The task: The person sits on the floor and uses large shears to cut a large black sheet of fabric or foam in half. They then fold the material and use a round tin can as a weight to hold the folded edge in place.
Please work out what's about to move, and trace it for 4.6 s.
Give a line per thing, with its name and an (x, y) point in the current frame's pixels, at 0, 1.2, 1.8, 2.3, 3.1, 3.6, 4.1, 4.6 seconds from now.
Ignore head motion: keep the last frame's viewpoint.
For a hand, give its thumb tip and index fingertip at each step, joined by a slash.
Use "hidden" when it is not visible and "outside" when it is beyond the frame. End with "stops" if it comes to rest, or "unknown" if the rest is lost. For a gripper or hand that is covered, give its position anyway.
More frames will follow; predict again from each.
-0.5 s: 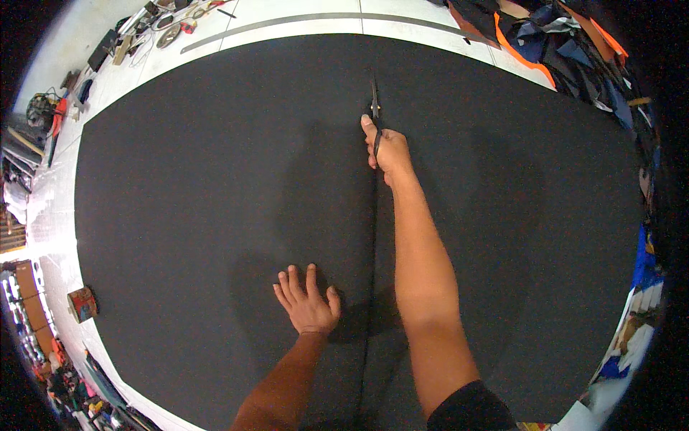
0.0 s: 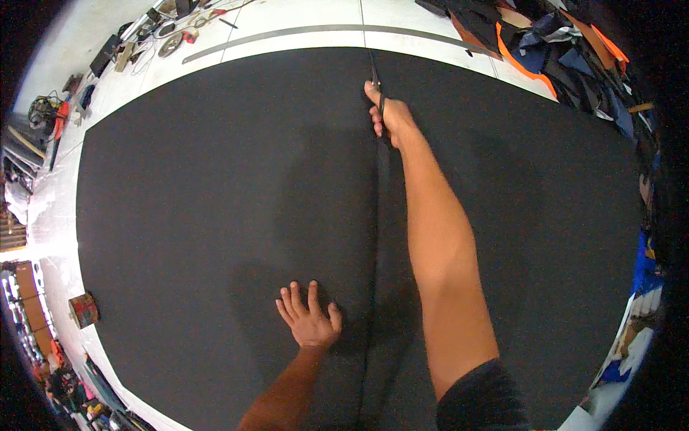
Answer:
large black-handled shears: (378, 91) (421, 419) outside outside outside outside hidden hidden
large black foam sheet: (511, 237) (511, 237) (511, 237) (511, 237) (511, 381) (589, 413) hidden hidden
right hand: (363, 88)/(370, 115) (395, 386)/(422, 381) outside outside outside outside unknown

